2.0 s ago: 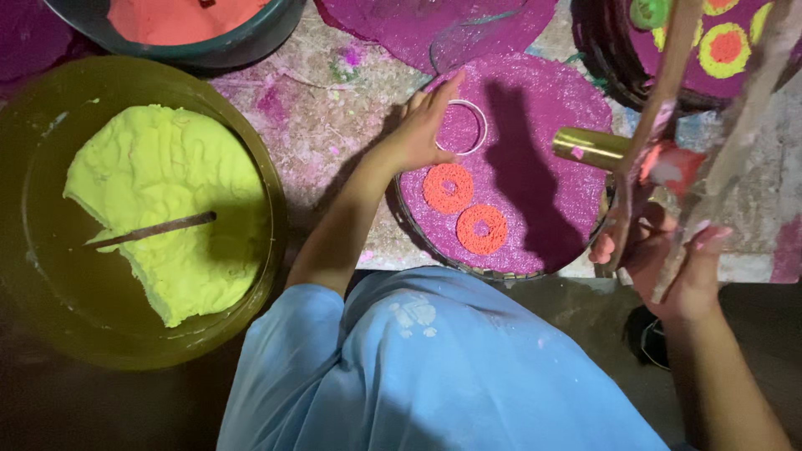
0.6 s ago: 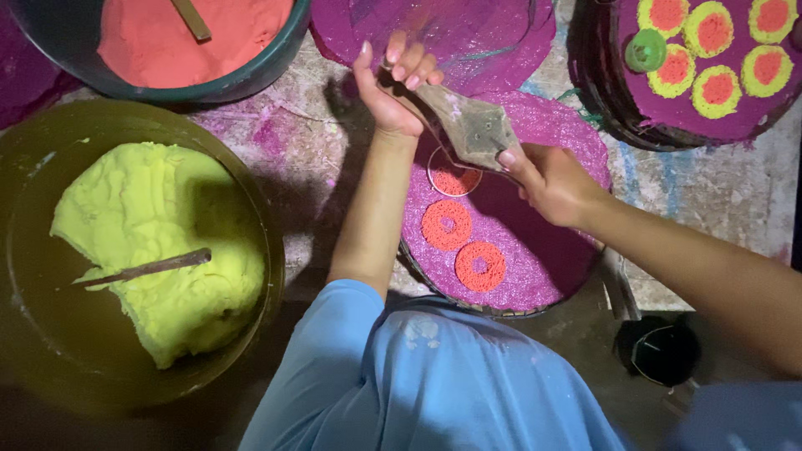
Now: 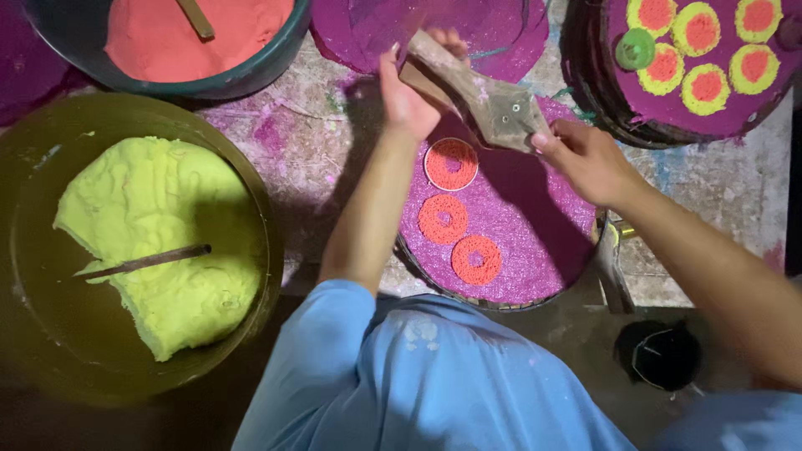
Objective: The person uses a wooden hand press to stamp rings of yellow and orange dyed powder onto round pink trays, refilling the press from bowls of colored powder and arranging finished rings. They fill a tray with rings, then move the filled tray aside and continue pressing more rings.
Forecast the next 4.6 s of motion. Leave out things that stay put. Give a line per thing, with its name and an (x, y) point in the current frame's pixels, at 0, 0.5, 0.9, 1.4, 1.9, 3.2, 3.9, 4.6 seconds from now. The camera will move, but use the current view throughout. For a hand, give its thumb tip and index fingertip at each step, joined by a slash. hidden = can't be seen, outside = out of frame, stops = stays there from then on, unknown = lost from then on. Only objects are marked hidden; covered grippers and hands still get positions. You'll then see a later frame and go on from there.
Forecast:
wooden hand press with brass barrel: (495, 110) (627, 133) (697, 218) (663, 188) (631, 184) (452, 141) (443, 132) (502, 122)
white plastic ring mold: (451, 164) (452, 161) (483, 111) (423, 157) (411, 151) (426, 175) stops
round tray with pink mesh liner: (499, 200) (499, 200) (499, 200) (499, 184) (496, 169) stops
left hand: (398, 52)/(431, 51) (463, 183)/(443, 114) (472, 101)/(454, 58) (403, 203)/(387, 173) (403, 135)/(394, 125) (340, 74)/(372, 88) (353, 70)/(367, 88) (407, 116)/(412, 96)
right hand: (540, 137)/(550, 157) (653, 206)/(592, 187) (705, 278)/(639, 254) (665, 246)/(599, 229) (639, 246)/(581, 223) (500, 152)/(506, 189) (482, 144)/(494, 163) (559, 146)/(557, 184)

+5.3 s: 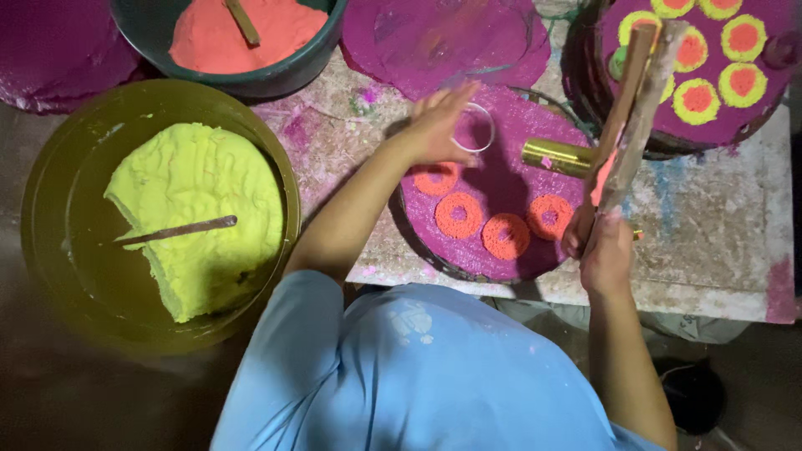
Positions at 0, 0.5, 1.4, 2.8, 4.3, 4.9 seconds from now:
wooden hand press with brass barrel: (614, 163) (442, 292) (163, 67) outside outside outside
white plastic ring mold: (471, 128) (478, 108) stops
flat wooden spatula: (242, 20) (242, 20) (242, 20) outside outside (225, 4)
left hand: (477, 174)/(482, 83) (420, 293)/(444, 275) (198, 121)/(228, 114) outside outside outside
right hand: (620, 214)/(583, 234) (504, 280)/(499, 231) outside outside outside (268, 20)/(259, 12)

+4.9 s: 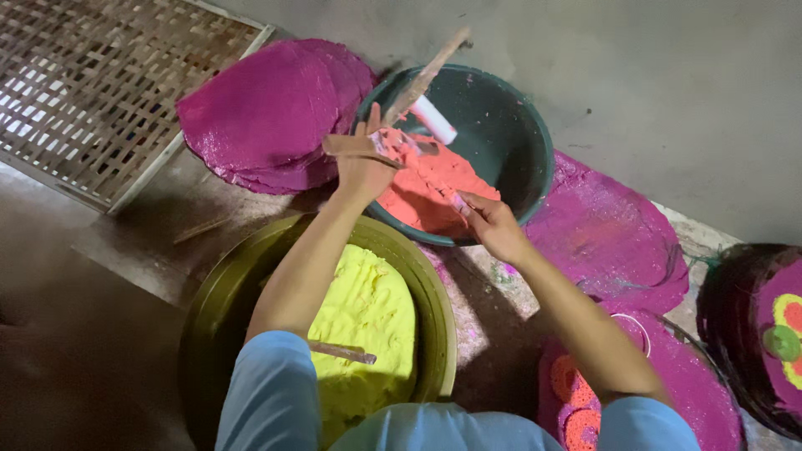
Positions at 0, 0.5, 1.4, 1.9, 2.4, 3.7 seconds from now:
wooden hand press with brass barrel: (391, 130) (359, 128) (428, 185) (424, 207) (383, 185) (432, 248)
flat wooden spatula: (441, 188) (417, 170) (491, 194) (477, 225) (476, 201) hidden
left hand: (401, 148)/(373, 104) (385, 137)/(380, 153) (429, 213)/(436, 190) (427, 238)/(424, 186) (405, 217)/(398, 198) (441, 275)/(437, 241)
right hand: (462, 203)/(453, 190) (425, 179)/(418, 166) (512, 206)/(502, 196) (486, 237)/(486, 231) (510, 237)/(498, 212) (473, 286)/(467, 272)

